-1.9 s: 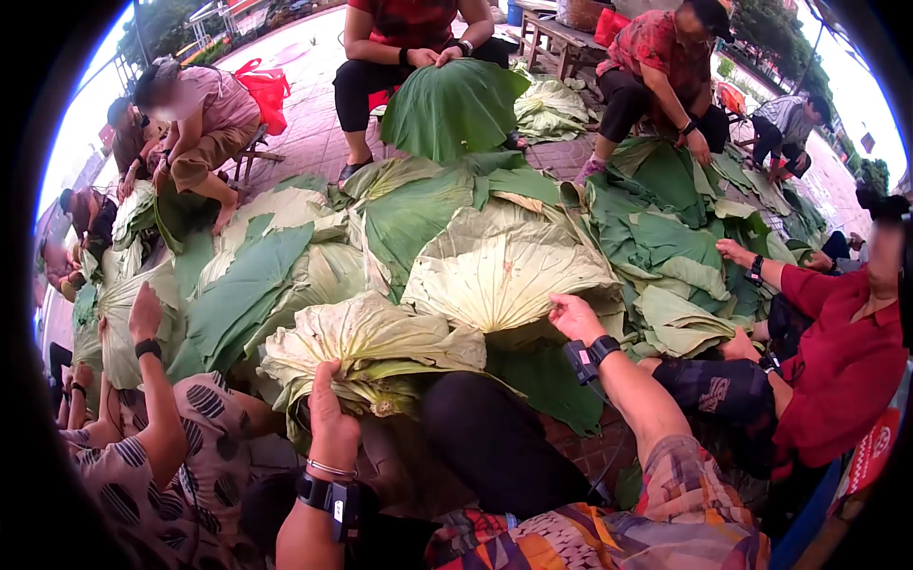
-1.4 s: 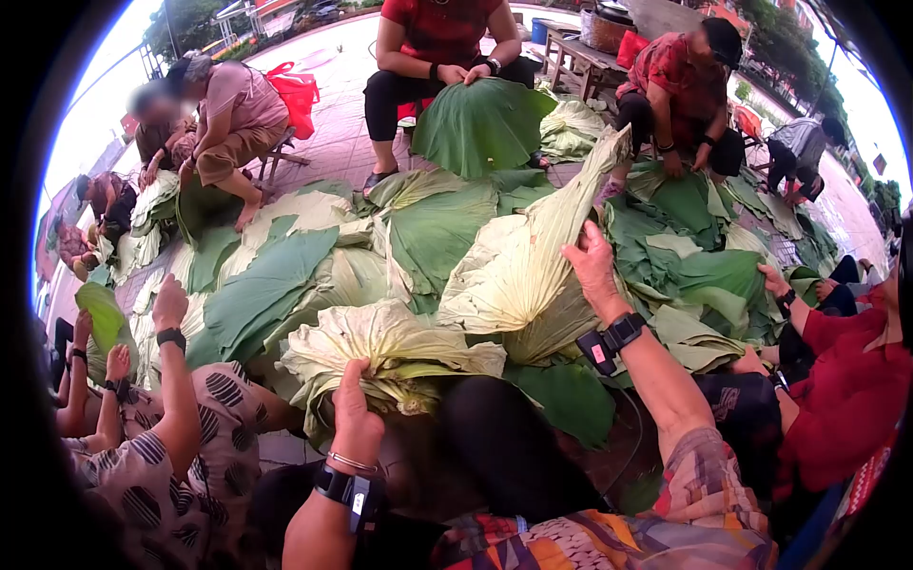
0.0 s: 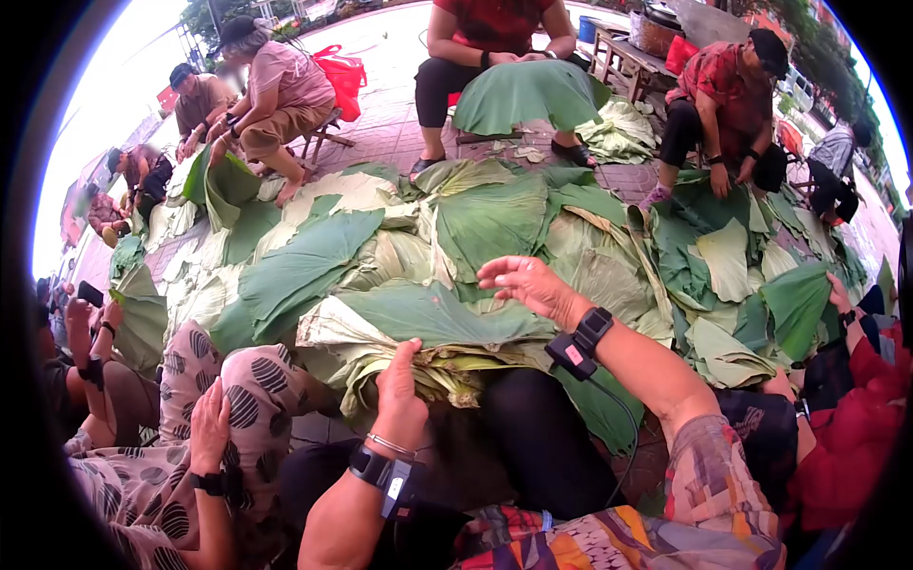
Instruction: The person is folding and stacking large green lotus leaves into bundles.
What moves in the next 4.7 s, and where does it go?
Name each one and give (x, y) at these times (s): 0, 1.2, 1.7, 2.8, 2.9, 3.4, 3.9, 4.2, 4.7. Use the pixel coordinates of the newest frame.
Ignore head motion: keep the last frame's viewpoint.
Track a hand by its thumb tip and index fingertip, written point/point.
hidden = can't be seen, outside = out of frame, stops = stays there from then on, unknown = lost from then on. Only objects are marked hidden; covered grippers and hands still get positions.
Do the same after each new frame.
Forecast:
bundle of folded lotus leaves: (414, 359) (430, 357) (421, 357) (414, 361) (411, 362) (406, 360) (407, 361) (419, 364) (438, 362)
large pale-backed lotus leaf: (428, 316) (441, 317) (436, 319) (433, 322) (429, 322) (419, 321) (415, 324) (431, 325) (451, 320)
pale wrinkled lotus leaf: (596, 271) (612, 273) (582, 281) (686, 252) stops
dark green fan-shaped lotus leaf: hidden hidden (593, 324) (564, 251) (523, 257) (554, 315) (591, 254) (562, 159) (583, 276)
green lotus leaf with pale folded edges: hidden hidden hidden hidden hidden hidden (598, 350) (598, 350) (630, 327)
right hand: (499, 276)/(487, 267) (600, 260)/(606, 258) (606, 294)/(612, 277) (593, 294)/(593, 282) (585, 306)/(585, 297) (583, 301)/(587, 299) (634, 205)/(635, 199) (590, 221)/(590, 212) (614, 347)/(619, 345)

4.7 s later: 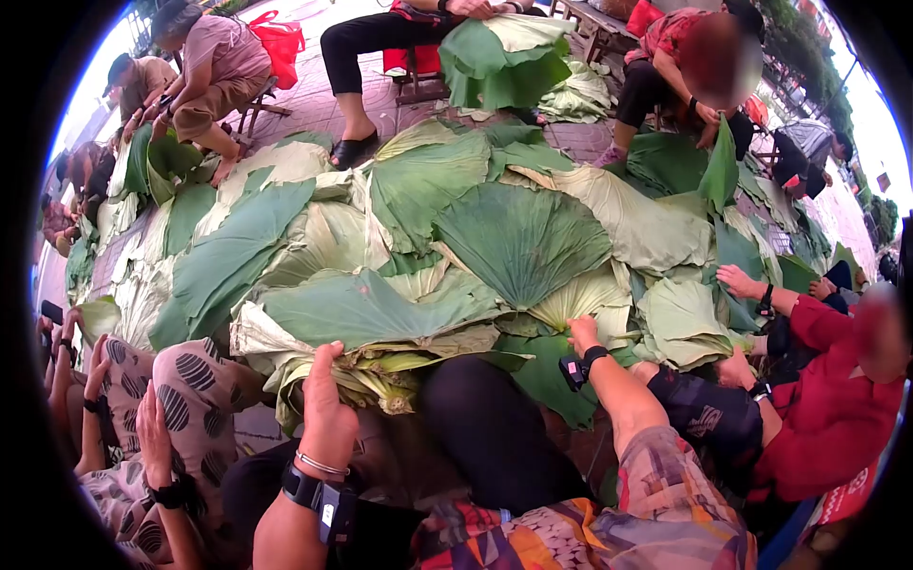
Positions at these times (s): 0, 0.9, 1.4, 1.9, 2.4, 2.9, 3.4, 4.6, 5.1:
green lotus leaf with pale folded edges: (582, 299) (581, 292) (617, 277) (715, 119) (548, 247) stops
small dark green lotus leaf: (551, 375) (551, 375) (551, 375) (551, 375) (551, 375) (552, 376) (604, 293) (513, 268) (532, 369)
right hand: (566, 317)/(571, 315) (570, 298)/(574, 305) (643, 255)/(652, 262) (636, 172)/(636, 159) (566, 366)/(578, 346) (571, 407)/(575, 407) (619, 235)/(617, 229) (531, 304)/(535, 310) (557, 369)/(559, 362)

